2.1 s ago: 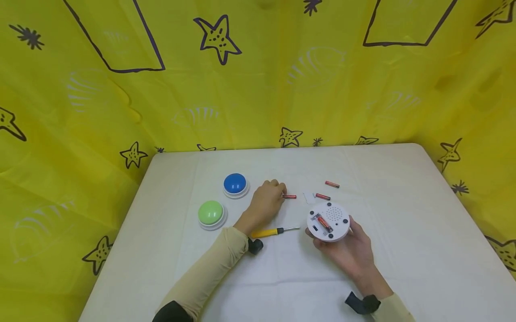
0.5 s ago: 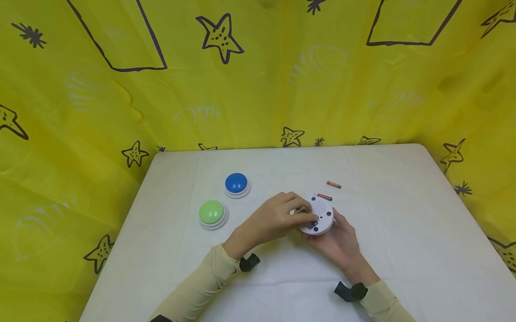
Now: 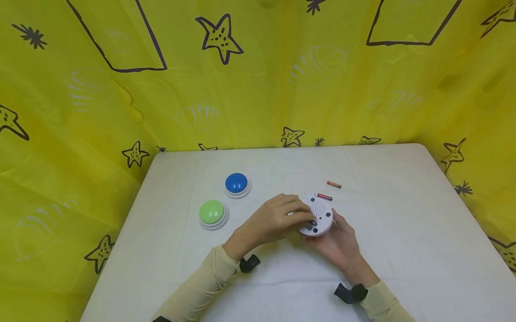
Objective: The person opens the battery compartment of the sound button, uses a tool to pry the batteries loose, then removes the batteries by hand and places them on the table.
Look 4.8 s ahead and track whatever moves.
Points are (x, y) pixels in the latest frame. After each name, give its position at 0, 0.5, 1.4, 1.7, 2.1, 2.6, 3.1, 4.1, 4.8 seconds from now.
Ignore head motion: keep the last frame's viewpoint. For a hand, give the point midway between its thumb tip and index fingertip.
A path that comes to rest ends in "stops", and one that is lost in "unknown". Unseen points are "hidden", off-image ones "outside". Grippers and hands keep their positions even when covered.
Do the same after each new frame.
light blue sound button: (317, 217) (317, 218) (319, 219) (321, 220) (325, 220) (333, 218) (338, 216) (349, 212) (343, 218)
red and black battery: hidden (305, 204) (284, 185) (280, 186) (280, 188) stops
left hand: (314, 221) (311, 206) (293, 186) (288, 188) (286, 190) (285, 191) (275, 185) (248, 180) (247, 181)
right hand: (325, 207) (329, 206) (333, 209) (336, 210) (339, 210) (348, 209) unknown

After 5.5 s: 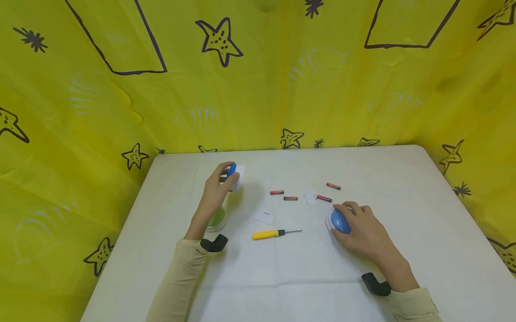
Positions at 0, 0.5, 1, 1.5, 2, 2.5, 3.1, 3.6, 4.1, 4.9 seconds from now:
dark blue sound button: (235, 176) (242, 183) (255, 190) (271, 199) (275, 200) (275, 200) (275, 200) (276, 201) (277, 201) (272, 200)
white battery cover: hidden (245, 190) (257, 197) (275, 205) (281, 206) (280, 204) (283, 201) (286, 202) (289, 201) (291, 202)
left hand: (240, 168) (242, 173) (253, 178) (269, 186) (276, 190) (277, 190) (277, 192) (276, 189) (276, 190) (272, 190)
right hand: (339, 218) (336, 218) (322, 209) (297, 206) (288, 209) (287, 207) (290, 211) (294, 208) (300, 203) (302, 203)

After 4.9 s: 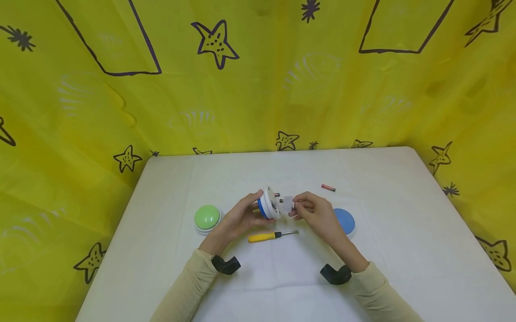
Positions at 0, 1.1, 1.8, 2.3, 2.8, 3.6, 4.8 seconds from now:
dark blue sound button: (268, 203) (258, 195) (255, 194) (251, 195) (252, 194) (250, 191) (257, 195)
yellow screwdriver: (269, 236) (269, 236) (269, 236) (262, 237) (259, 240) (284, 204) (306, 187)
white battery cover: (288, 205) (290, 213) stops
red and black battery: hidden (263, 196) (255, 197) (252, 198) (252, 198) (250, 195) (259, 197)
left hand: (269, 193) (258, 184) (252, 183) (249, 183) (248, 182) (246, 180) (254, 184)
right hand: (298, 206) (295, 212) (274, 223) (263, 239) (262, 241) (284, 205) (318, 183)

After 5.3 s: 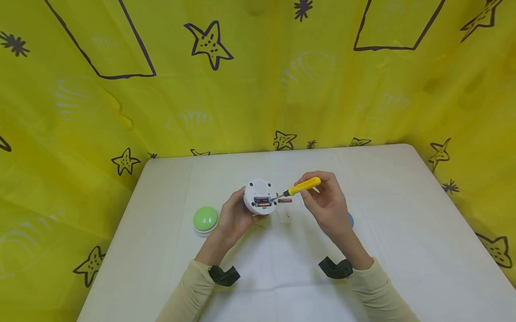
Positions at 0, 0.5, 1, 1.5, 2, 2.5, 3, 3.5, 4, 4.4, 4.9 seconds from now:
dark blue sound button: (260, 197) (261, 198) (260, 201) (259, 201) (258, 200) (260, 201) (261, 202) (266, 206) (271, 212) (280, 219) (290, 229)
yellow screwdriver: (298, 188) (303, 187) (305, 191) (304, 195) (303, 197) (306, 196) (311, 190) (290, 183) (275, 186) (270, 183) (270, 190)
red and black battery: (261, 199) (261, 201) (260, 204) (259, 204) (258, 204) (260, 204) (262, 205) (267, 208) (273, 214) (279, 222) (287, 231)
left hand: (255, 185) (256, 187) (255, 189) (254, 189) (257, 189) (257, 191) (258, 192) (265, 193) (272, 196) (283, 203) (292, 214)
right hand: (309, 185) (314, 184) (316, 187) (317, 190) (316, 192) (319, 191) (322, 187) (299, 177) (280, 180) (272, 178) (270, 184)

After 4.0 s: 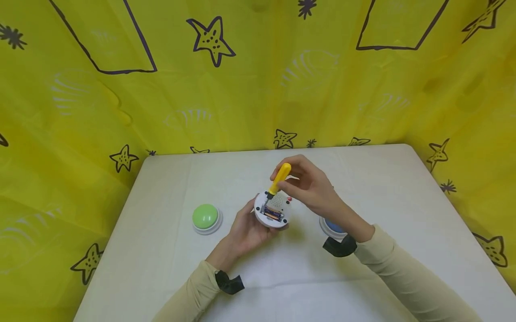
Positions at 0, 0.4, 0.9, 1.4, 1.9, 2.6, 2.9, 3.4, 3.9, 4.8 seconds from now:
dark blue sound button: (272, 210) (281, 217) (290, 227) (295, 232) (296, 238) (295, 239) (292, 237) (290, 239) stops
yellow screwdriver: (277, 184) (272, 182) (272, 188) (271, 190) (268, 196) (269, 196) (268, 192) (273, 170) (281, 163) (282, 170)
red and black battery: (273, 213) (280, 220) (288, 229) (291, 234) (294, 240) (297, 246) (295, 244) (293, 246) stops
left hand: (273, 195) (283, 202) (292, 213) (296, 216) (299, 221) (298, 222) (296, 222) (296, 224) stops
right hand: (282, 178) (274, 177) (272, 183) (268, 184) (265, 191) (265, 189) (266, 185) (276, 163) (286, 159) (294, 168)

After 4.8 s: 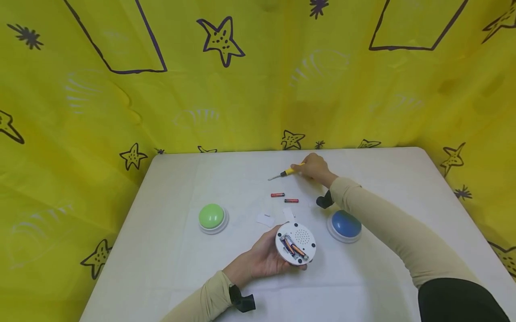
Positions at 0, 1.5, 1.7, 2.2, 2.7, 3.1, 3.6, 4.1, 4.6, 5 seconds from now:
dark blue sound button: (295, 243) (272, 211) (272, 210) (271, 210) (273, 211) (274, 212) (270, 212) (264, 212) stops
red and black battery: (299, 251) (279, 215) (278, 214) (279, 214) (280, 215) (281, 216) (282, 214) (288, 204) (296, 209) (299, 212)
left hand: (302, 228) (274, 199) (272, 199) (271, 199) (273, 200) (274, 199) (270, 200) (261, 201) stops
right hand: (302, 169) (297, 171) (296, 179) (296, 207) (292, 219) (291, 220) (291, 214) (298, 207) (304, 215) (306, 218)

